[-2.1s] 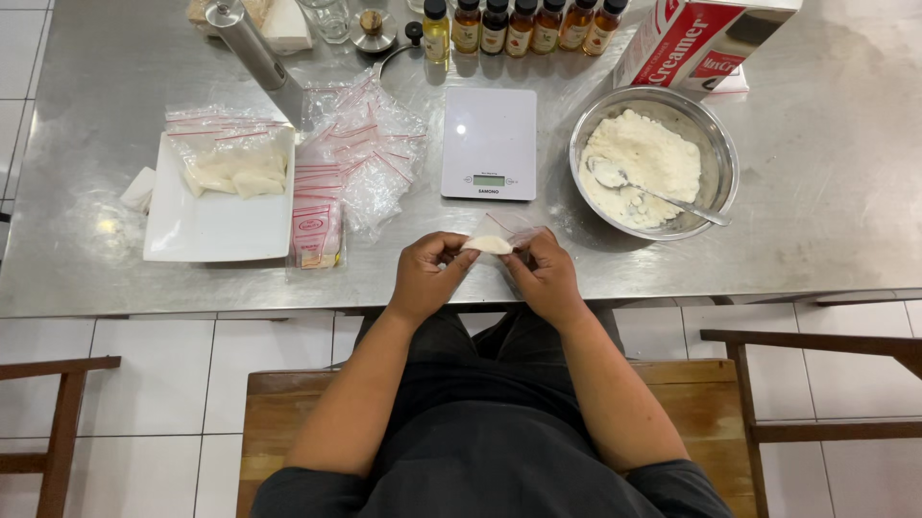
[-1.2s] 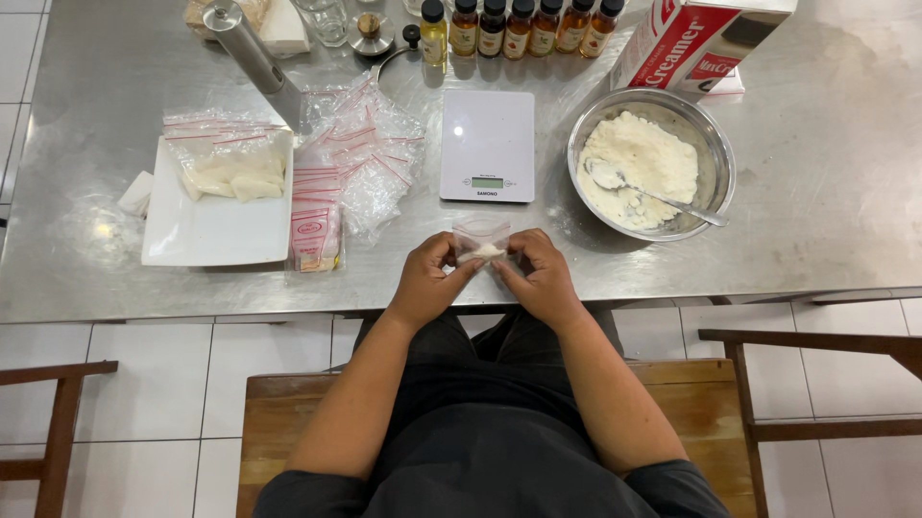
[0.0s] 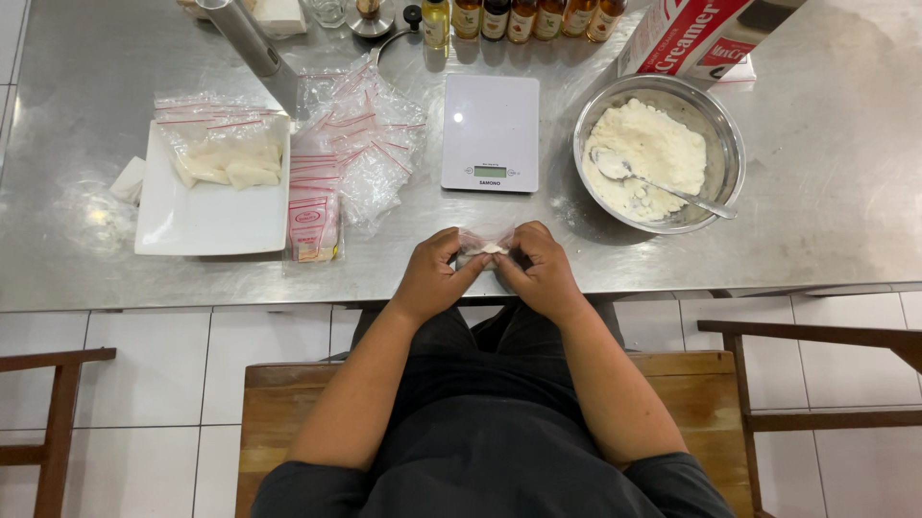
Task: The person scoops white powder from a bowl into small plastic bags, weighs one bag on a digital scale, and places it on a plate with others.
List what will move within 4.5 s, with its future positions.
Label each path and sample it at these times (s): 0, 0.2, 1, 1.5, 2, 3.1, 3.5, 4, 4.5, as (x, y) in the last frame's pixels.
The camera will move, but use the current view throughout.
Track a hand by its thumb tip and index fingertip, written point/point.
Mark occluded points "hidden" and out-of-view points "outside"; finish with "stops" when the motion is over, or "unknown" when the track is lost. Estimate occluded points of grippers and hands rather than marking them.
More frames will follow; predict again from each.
left hand: (491, 252)/(483, 256) (488, 255)/(483, 257) (489, 255)/(481, 263) (486, 254)/(484, 256) (487, 255)/(488, 251) (469, 243)/(471, 237) (472, 247)/(476, 241) stops
right hand: (496, 255)/(510, 257) (493, 258)/(507, 260) (494, 257)/(502, 253) (494, 256)/(505, 254) (499, 252)/(506, 253) (478, 278)/(484, 245) (482, 251)/(484, 248) stops

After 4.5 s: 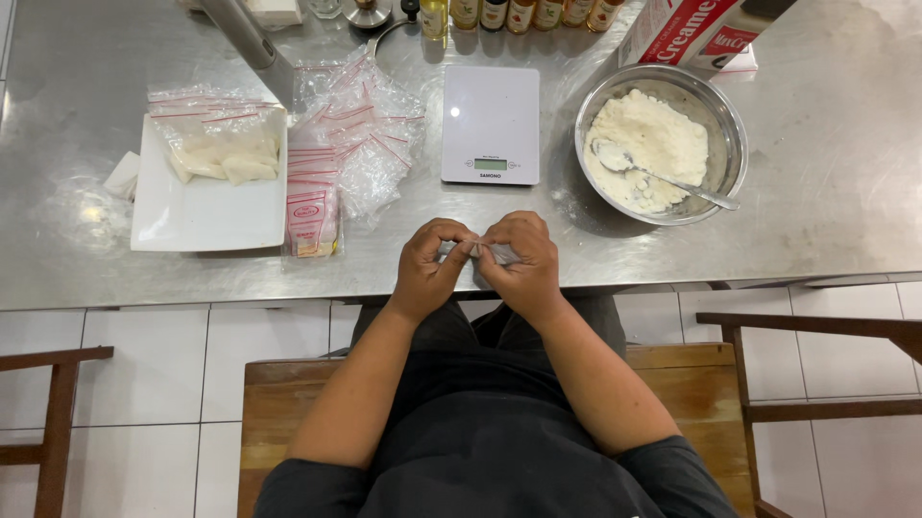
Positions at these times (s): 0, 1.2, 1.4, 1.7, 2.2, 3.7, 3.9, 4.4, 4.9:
small zip bag filled with white powder: (480, 252) (478, 252) (475, 250) (464, 242) (440, 249) (182, 175) (185, 167) stops
left hand: (472, 240)/(472, 241) (476, 244)/(475, 239) (469, 239)/(471, 240) (436, 226)/(443, 229) (412, 226)/(413, 224) (222, 191)/(207, 170) (232, 194)/(218, 186) (202, 171)/(203, 182) (457, 239)/(470, 255)
right hand: (479, 244)/(482, 246) (479, 244)/(484, 244) (489, 242)/(489, 245) (515, 240)/(516, 244) (510, 246)/(517, 249) (506, 255)/(512, 255) (511, 251)/(518, 256) (538, 245)/(532, 264) (510, 260)/(515, 270)

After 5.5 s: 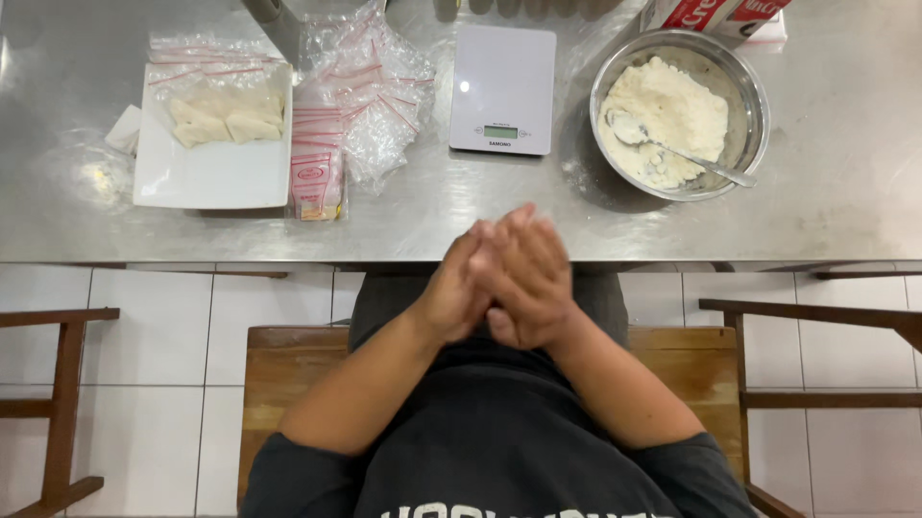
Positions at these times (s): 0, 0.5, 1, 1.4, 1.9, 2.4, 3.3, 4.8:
small clear zip bag with red seal: hidden hidden hidden (462, 145) (530, 203) (528, 221) (535, 244) (581, 154)
metal spoon: (678, 151) (678, 151) (678, 151) (678, 151) (678, 151) (678, 151) (678, 151) (699, 164)
left hand: (474, 226)/(533, 210) (361, 155)/(357, 107) (388, 149)/(376, 136) (453, 157)/(451, 157) (521, 205)/(517, 204) (520, 220)/(519, 218) (550, 245)/(545, 205) (598, 166)/(600, 131)
right hand: (486, 313)/(472, 258) (579, 256)/(569, 233) (577, 272)/(575, 254) (577, 258)/(574, 243) (553, 211)/(568, 202) (539, 214)/(550, 214) (539, 239)/(538, 234) (754, 183)/(741, 212)

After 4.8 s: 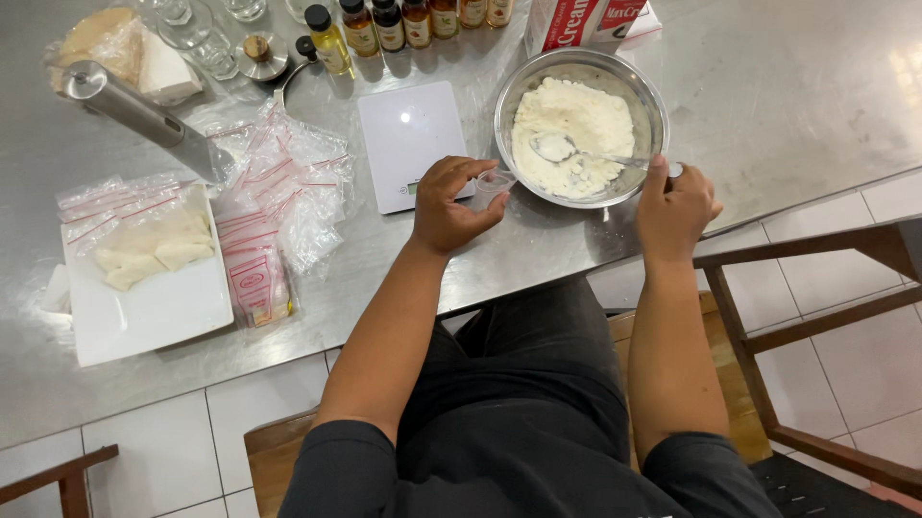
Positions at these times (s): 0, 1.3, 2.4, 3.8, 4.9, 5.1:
metal spoon: (605, 158) (593, 170) (612, 168) (572, 201) (623, 168) (607, 174)
right hand: (660, 161)/(659, 189) (621, 176)/(602, 175) (680, 160)/(651, 166) (619, 232)/(597, 214) (708, 162)/(673, 162) (694, 168)/(656, 171)

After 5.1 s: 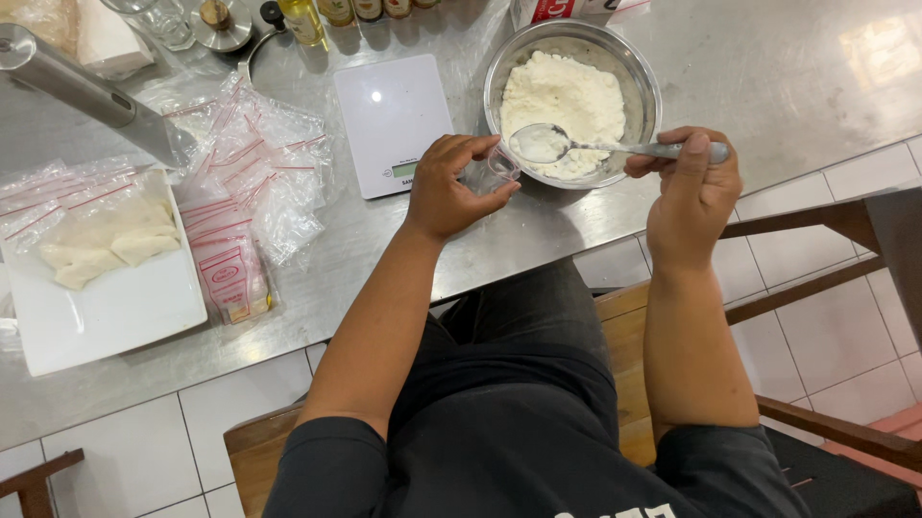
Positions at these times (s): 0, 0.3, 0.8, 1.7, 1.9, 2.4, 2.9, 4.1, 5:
metal spoon: (615, 147) (570, 180) (598, 139) (596, 164) (581, 173) (596, 139) (619, 138) (596, 145) (578, 174)
right hand: (708, 140)/(667, 143) (611, 210)/(588, 195) (647, 141)/(623, 141) (670, 166)/(634, 167) (633, 202)/(604, 186) (642, 140)/(619, 139) (702, 136)/(666, 135) (659, 133)/(628, 140) (629, 190)/(601, 183)

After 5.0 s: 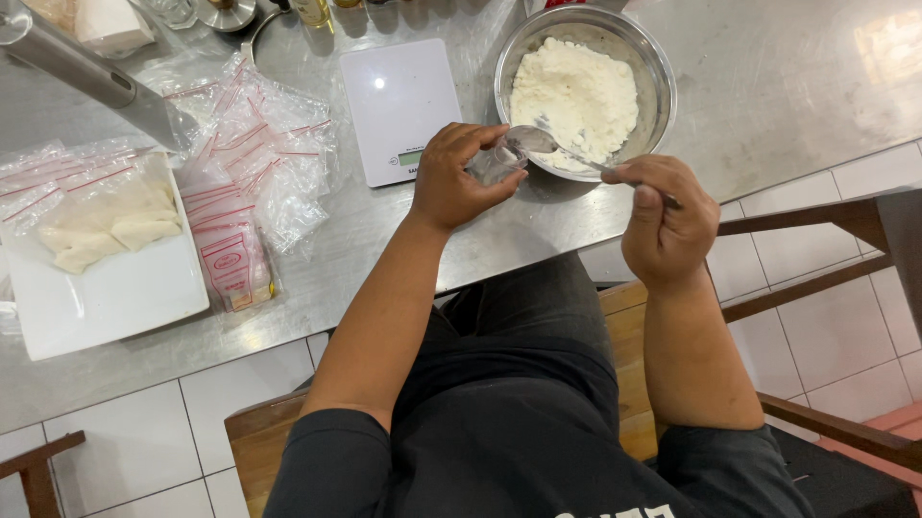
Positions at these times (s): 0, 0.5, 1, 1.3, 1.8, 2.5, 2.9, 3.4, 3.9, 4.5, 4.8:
metal spoon: (592, 165) (609, 139) (642, 133) (600, 159) (624, 132) (634, 132) (614, 148) (634, 130) (606, 132) (626, 138) (597, 160)
right hand: (645, 183)/(615, 175) (665, 133)/(634, 138) (735, 124)/(698, 128) (663, 162)/(632, 161) (681, 129)/(652, 133) (719, 128)/(681, 127) (705, 142)/(664, 145) (707, 136)/(671, 131) (672, 122)/(640, 126) (721, 131)/(681, 133) (659, 181)/(630, 172)

